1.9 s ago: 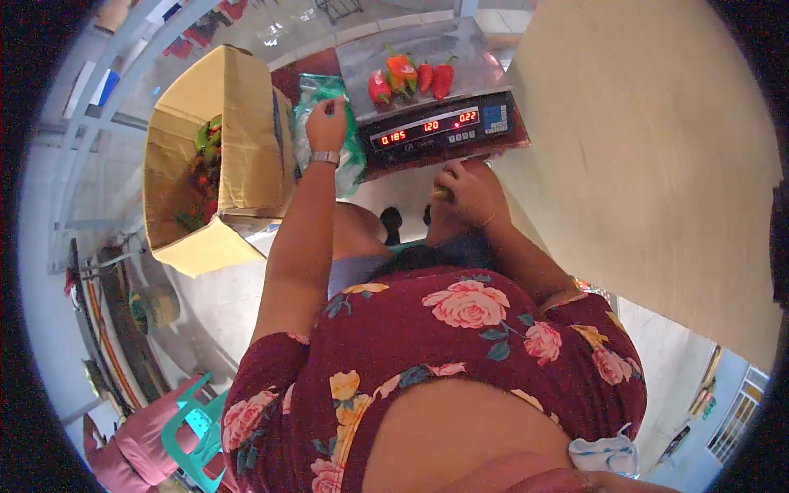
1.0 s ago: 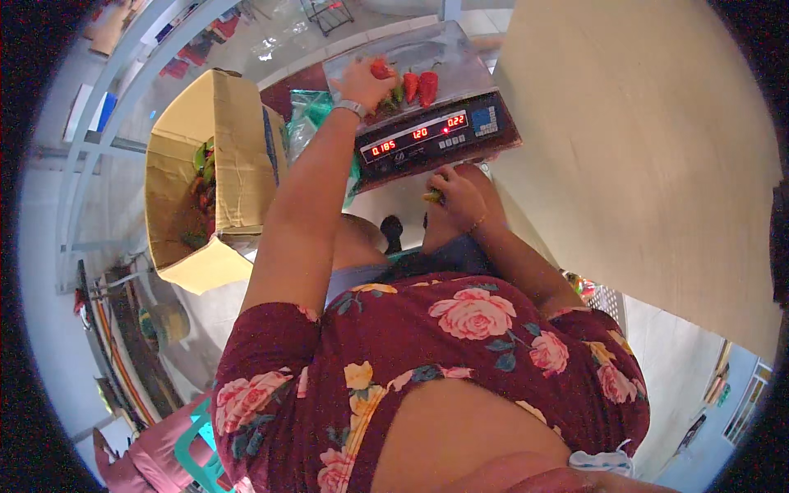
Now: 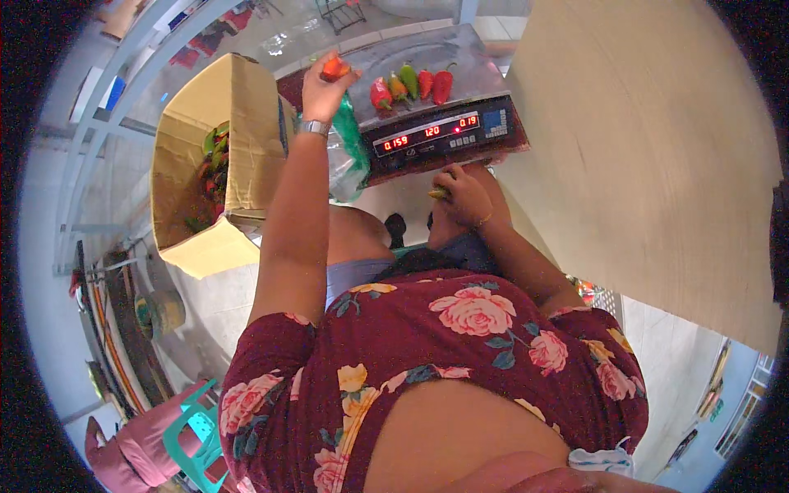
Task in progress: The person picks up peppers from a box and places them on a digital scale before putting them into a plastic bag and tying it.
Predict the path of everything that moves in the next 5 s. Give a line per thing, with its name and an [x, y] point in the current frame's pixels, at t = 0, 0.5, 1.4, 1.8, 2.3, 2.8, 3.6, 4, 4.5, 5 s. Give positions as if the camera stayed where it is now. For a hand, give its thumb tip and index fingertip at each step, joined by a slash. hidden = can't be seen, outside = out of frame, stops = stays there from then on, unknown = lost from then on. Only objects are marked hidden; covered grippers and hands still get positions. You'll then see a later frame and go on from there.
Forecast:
orange-red pepper: [333, 68] [374, 122] [354, 121] [367, 100] [416, 80] stops
green pepper: [439, 194] [457, 163] hidden hidden hidden hidden hidden [331, 158] hidden hidden
slim red pepper: [425, 84] [425, 84] [425, 84] [426, 66] [450, 111] [469, 112] [414, 207] [310, 181] hidden hidden
left hand: [357, 75]/[337, 56] [378, 127]/[358, 97] [354, 122]/[343, 111] [368, 99]/[352, 87] [418, 79]/[405, 66] [421, 84]/[404, 65] [355, 162]/[367, 153] [284, 157]/[319, 132] [234, 174]/[225, 166] [341, 202]/[336, 200]
right hand: [443, 197]/[438, 184] [451, 170]/[451, 154] [427, 92]/[423, 70] [430, 85]/[432, 63] [457, 116]/[448, 94] [472, 117]/[466, 90] [429, 225]/[410, 201] [420, 163]/[424, 112] [447, 192]/[440, 160] [446, 189]/[442, 172]

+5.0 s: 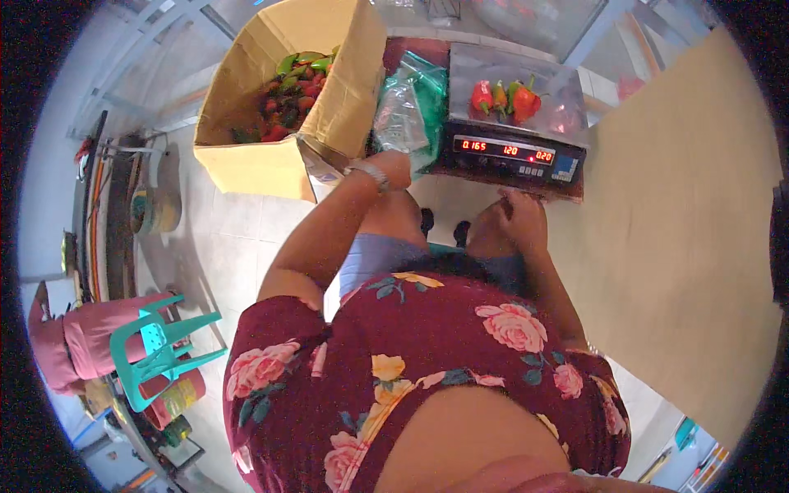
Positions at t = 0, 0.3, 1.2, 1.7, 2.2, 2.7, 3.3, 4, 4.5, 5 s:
clear plastic bag: hidden hidden [395, 112] [400, 120] [401, 122] [397, 124] [409, 192] [408, 221] [432, 207] [467, 205]
left hand: [400, 176]/[394, 173] [405, 146]/[407, 136] [401, 138]/[404, 135] [397, 134]/[401, 128] [411, 153]/[404, 146] [401, 143]/[398, 140] [375, 174]/[372, 176] [418, 177]/[397, 176] [385, 179]/[378, 180] [380, 197]/[380, 193]
right hand: [502, 207]/[505, 190] [502, 209]/[506, 199] [497, 207]/[501, 199] [405, 170]/[407, 147] [415, 160]/[421, 139] [411, 170]/[406, 146] [411, 160]/[410, 150] [430, 197]/[431, 166] [494, 159]/[488, 160] [565, 165]/[561, 172]

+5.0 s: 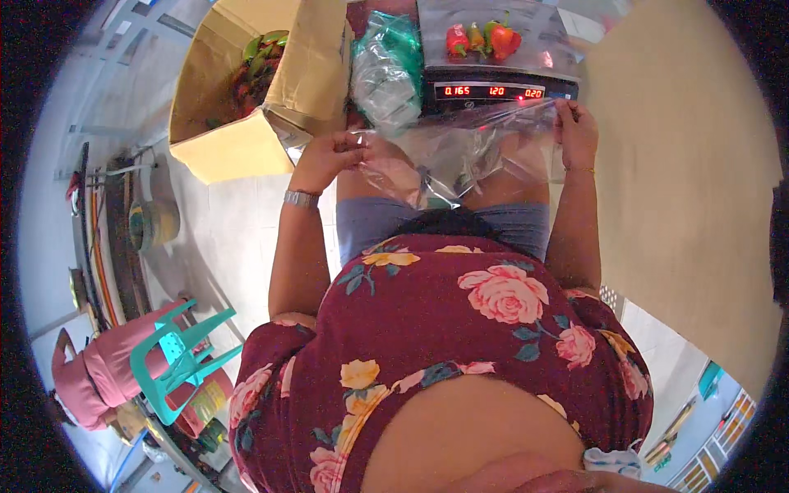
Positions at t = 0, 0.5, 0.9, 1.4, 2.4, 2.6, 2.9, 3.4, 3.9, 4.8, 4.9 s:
clear plastic bag: [459, 150] [467, 150] [468, 147] [467, 148] [454, 130] [447, 132] [466, 121] [452, 155] [446, 165] [436, 182] [437, 187]
left hand: [365, 154]/[364, 151] [380, 149]/[375, 133] [377, 141]/[377, 135] [372, 134]/[370, 135] [362, 132]/[363, 129] [374, 137]/[372, 132] [415, 150]/[411, 138] [419, 178]/[413, 168] [410, 183]/[412, 165] [421, 183]/[423, 162] [420, 185]/[423, 167]
right hand: [558, 100]/[555, 108] [563, 112]/[561, 119] [565, 119]/[564, 125] [563, 117]/[562, 123] [529, 113]/[536, 99] [496, 116]/[503, 91] [431, 159]/[439, 140] [418, 203]/[423, 182] [437, 186]/[440, 175] [445, 184]/[445, 174] [446, 185]/[445, 177]

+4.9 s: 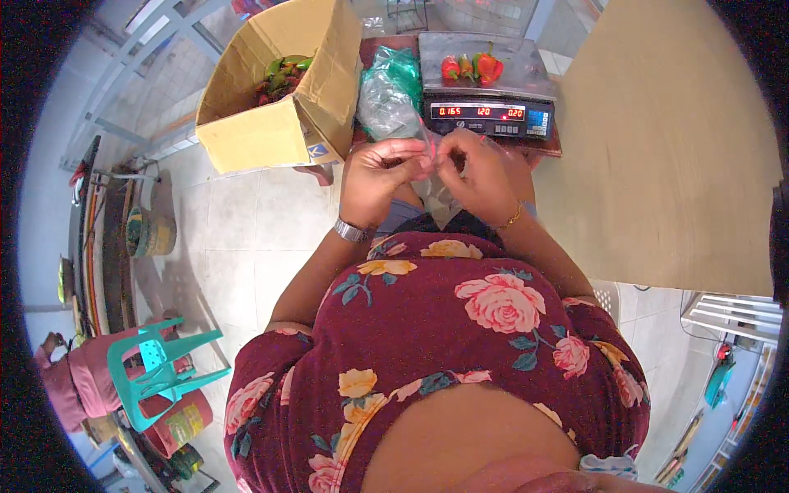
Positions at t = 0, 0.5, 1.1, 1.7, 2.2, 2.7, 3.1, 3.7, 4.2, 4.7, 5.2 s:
clear plastic bag: [434, 163] [430, 170] [429, 159] [429, 151] [426, 157] [437, 155] [442, 152] [436, 132] [436, 110] [447, 103] [420, 95]
left hand: [420, 161]/[422, 148] [422, 166]/[419, 153] [424, 164]/[415, 147] [392, 157]/[393, 139] [393, 154]/[390, 144] [408, 166]/[402, 147] [417, 167]/[411, 145] [401, 135]/[392, 112] [397, 105]/[397, 85] [428, 113]/[436, 104] [395, 97]/[397, 85]
right hand: [441, 159]/[441, 151] [437, 169]/[439, 159] [431, 170]/[432, 161] [483, 138]/[483, 141] [450, 156]/[460, 143] [463, 155]/[457, 146] [470, 159]/[475, 141] [462, 141]/[467, 124] [474, 116]/[473, 99] [469, 108]/[467, 98] [491, 54]/[504, 53]

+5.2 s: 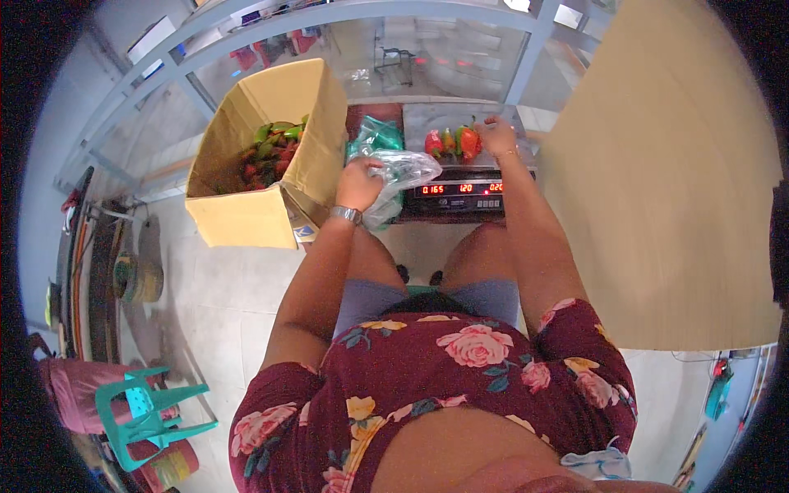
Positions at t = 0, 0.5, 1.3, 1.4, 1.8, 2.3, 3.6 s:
orange-red pepper: [469, 143] [468, 142] [397, 202] [396, 200] [387, 182] [386, 198] hidden
wide red pepper: [478, 144] [478, 144] [478, 144] [478, 144] [478, 144] [478, 144] [404, 166]
left hand: [378, 179]/[380, 166] [386, 185]/[383, 160] [382, 167]/[388, 150] [379, 168]/[386, 150] [375, 174]/[387, 147] [360, 179]/[369, 158] [395, 156]/[415, 134]
right hand: [472, 126]/[484, 124] [462, 126]/[474, 121] [423, 188]/[416, 172] [425, 191]/[414, 172] [426, 192]/[404, 163] [471, 132]/[480, 126] [402, 163]/[400, 147]

